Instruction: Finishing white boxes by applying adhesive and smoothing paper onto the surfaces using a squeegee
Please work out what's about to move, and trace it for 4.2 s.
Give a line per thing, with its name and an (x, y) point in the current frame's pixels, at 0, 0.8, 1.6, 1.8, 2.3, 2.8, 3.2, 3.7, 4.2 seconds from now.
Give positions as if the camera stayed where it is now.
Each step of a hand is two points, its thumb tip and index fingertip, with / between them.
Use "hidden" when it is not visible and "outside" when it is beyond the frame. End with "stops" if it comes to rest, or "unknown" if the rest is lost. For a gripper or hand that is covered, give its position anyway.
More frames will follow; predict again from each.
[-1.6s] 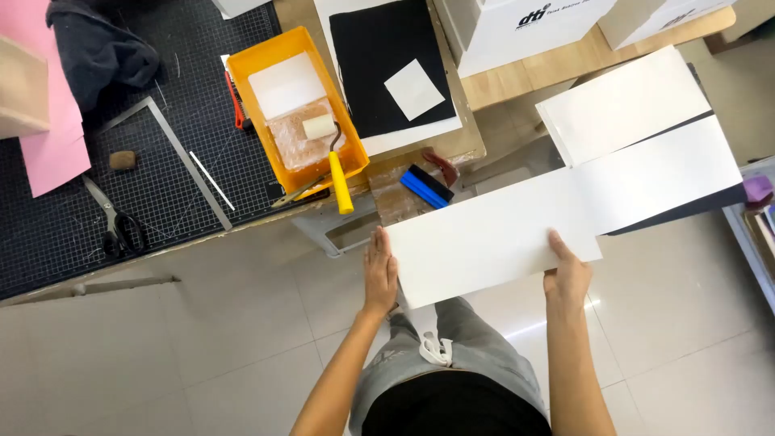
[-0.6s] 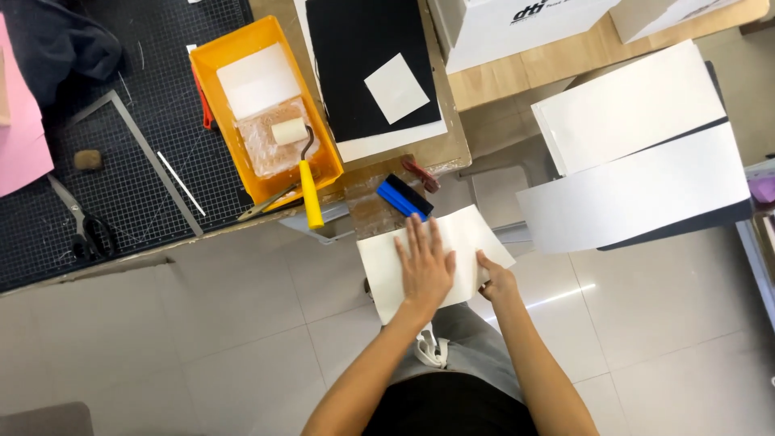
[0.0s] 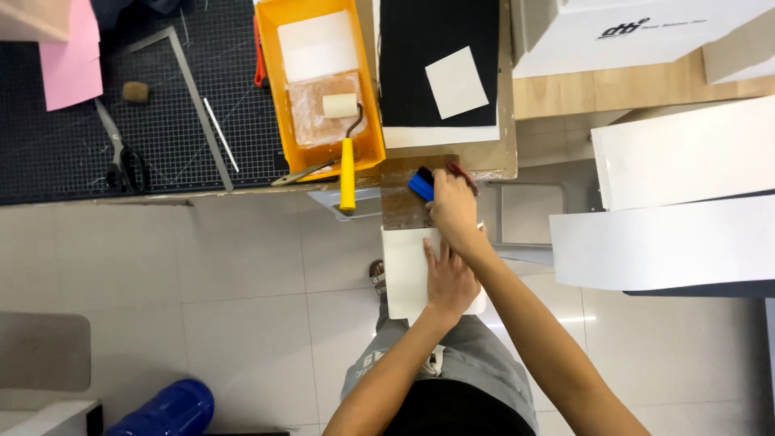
white paper sheet: (418, 274) (433, 275) (428, 280) (427, 281) (420, 269) (427, 260) (438, 257) stops
blue squeegee: (423, 184) (458, 250) (439, 247) (438, 247) (433, 264) (396, 285) (386, 286) (421, 262) (460, 274)
left hand: (476, 265)/(477, 233) (394, 263)/(367, 244) (396, 285)/(390, 300) (398, 303)/(394, 328) (394, 305)/(371, 266) (403, 296)/(376, 255) (405, 296)/(378, 254) (408, 296)/(375, 253) (401, 296)/(372, 254)
right hand: (432, 211)/(438, 180) (463, 248)/(466, 244) (439, 247)/(443, 242) (438, 245)/(443, 242) (438, 267)/(447, 243) (404, 286)/(393, 274) (392, 287)/(383, 273) (422, 273)/(424, 262) (460, 284)/(470, 268)

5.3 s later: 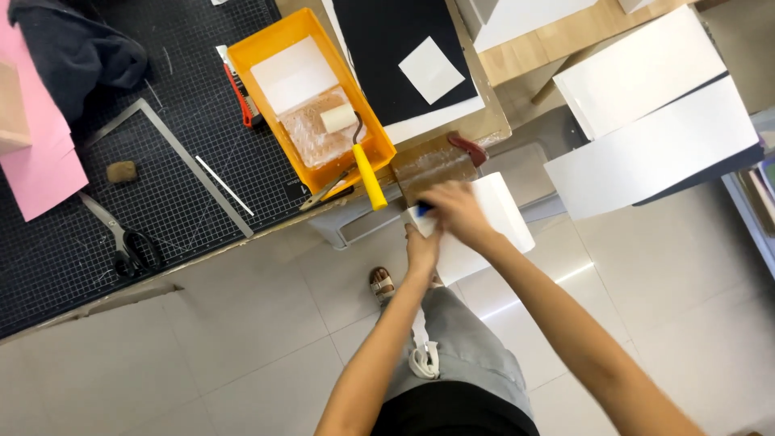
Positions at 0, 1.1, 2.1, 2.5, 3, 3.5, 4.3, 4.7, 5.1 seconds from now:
blue squeegee: (425, 207) hidden (456, 198) (519, 202) (471, 246) (515, 246) (484, 183) (480, 180) (471, 196)
left hand: (444, 219)/(409, 223) (434, 194)/(429, 220) (404, 208)/(444, 206) (413, 205)/(445, 202) (440, 215)/(410, 208) (442, 217)/(417, 207) (425, 230)/(418, 223) (425, 234)/(399, 213) (469, 187)/(463, 165)
right hand: (421, 213)/(419, 199) (429, 228)/(420, 231) (461, 208)/(459, 199) (512, 204)/(518, 189) (462, 258)/(462, 236) (504, 243)/(506, 232) (491, 185)/(480, 172) (490, 182)/(476, 169) (485, 236)/(502, 208)

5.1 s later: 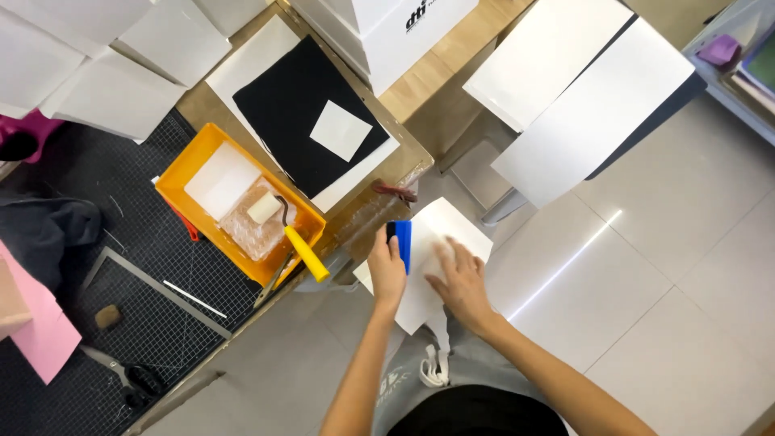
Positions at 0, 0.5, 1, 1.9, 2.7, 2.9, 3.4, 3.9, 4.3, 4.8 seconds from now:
white paper sheet: (424, 264) (422, 264) (431, 262) (423, 266) (419, 278) (418, 280) (416, 279) (415, 259) stops
blue squeegee: (400, 243) (419, 213) (389, 246) (487, 280) (452, 248) (434, 232) (456, 259) (446, 247) (455, 269) (470, 266)
left hand: (393, 237)/(384, 217) (418, 220)/(417, 194) (386, 251)/(387, 223) (448, 279)/(470, 254) (429, 262)/(434, 192) (428, 261)/(431, 194) (427, 263)/(428, 194) (449, 297)/(417, 249) (437, 291)/(417, 259) (429, 302)/(405, 266)
right hand: (427, 275)/(434, 243) (430, 278)/(441, 246) (430, 278)/(441, 247) (493, 262)/(484, 249) (455, 251)/(446, 244) (438, 234)/(430, 228) (460, 262)/(453, 256) (449, 250)/(441, 240) (452, 276)/(451, 258) (464, 268)/(473, 249)

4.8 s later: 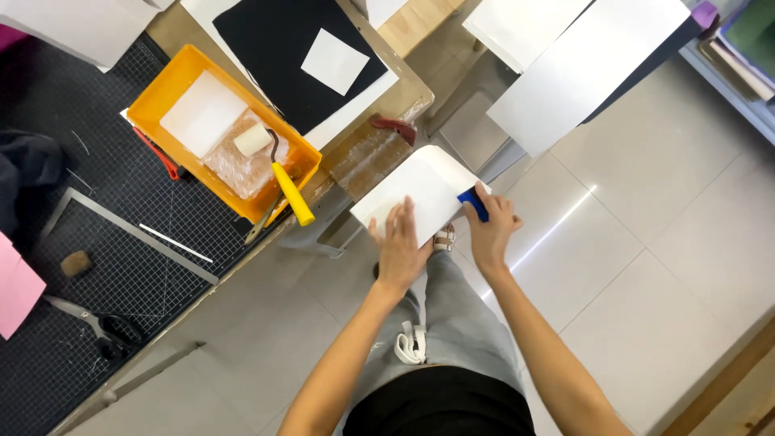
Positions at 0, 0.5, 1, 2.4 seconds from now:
white paper sheet: (420, 197) (424, 195) (417, 200) (402, 215)
blue squeegee: (473, 202) (409, 251) (426, 222) (457, 181)
left hand: (431, 240)/(409, 199) (420, 249)/(392, 225) (425, 246)/(354, 230) (476, 223)/(442, 182)
right hand: (466, 205)/(477, 184) (411, 259)/(410, 247) (428, 224)/(422, 222) (446, 176)/(447, 157)

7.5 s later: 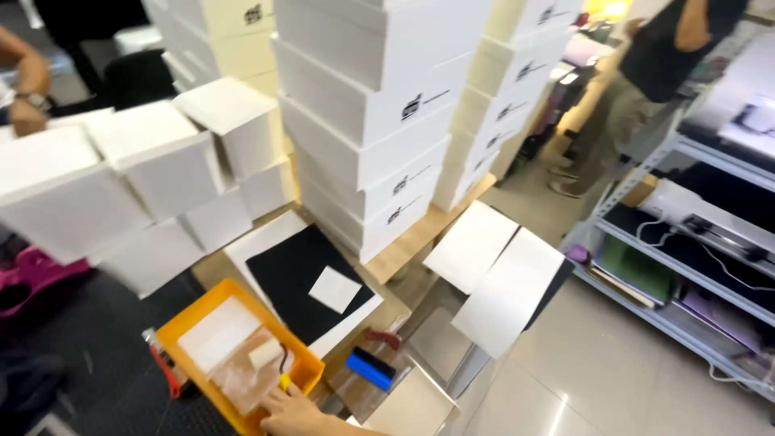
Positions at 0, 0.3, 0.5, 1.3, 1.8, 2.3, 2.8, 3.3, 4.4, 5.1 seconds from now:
tan cardboard box: hidden (424, 405) (413, 426) outside outside (413, 422) (410, 418) stops
thin glue brush: hidden (285, 359) (249, 342) (250, 376) (278, 370) (449, 309) (480, 333) (467, 391) (419, 330) outside
right hand: (268, 428)/(272, 424) (294, 366)/(277, 361) (249, 341)/(251, 346) (235, 374)/(239, 377) (260, 378)/(266, 385) (447, 297)/(455, 306) (466, 338)/(462, 344) (460, 399)/(461, 399) (416, 351)/(416, 351) (330, 388)/(320, 366)

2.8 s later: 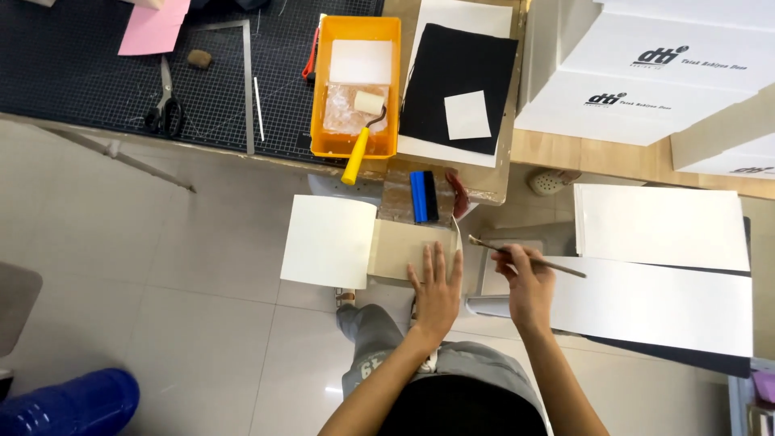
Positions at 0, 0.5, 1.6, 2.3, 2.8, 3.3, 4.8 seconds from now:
white paper sheet: (329, 241) (329, 241) (329, 241) (329, 241) (329, 241) (329, 241) (330, 261)
blue squeegee: (424, 196) (424, 196) (424, 196) (431, 202) (486, 203) (454, 272) (430, 307)
thin glue brush: (528, 258) (468, 284) (484, 199) (313, 150) stops
left hand: (456, 283)/(460, 251) (425, 302)/(425, 261) (423, 300)/(425, 260) (417, 281)/(423, 264) (414, 284)/(427, 254) (409, 283)/(424, 245) (445, 262)/(447, 255)
right hand: (511, 246)/(502, 247) (455, 280)/(457, 282) (461, 208)/(462, 210) (383, 167)/(393, 147) (479, 200)/(493, 189) (455, 276)/(454, 258) (441, 271)/(448, 273)

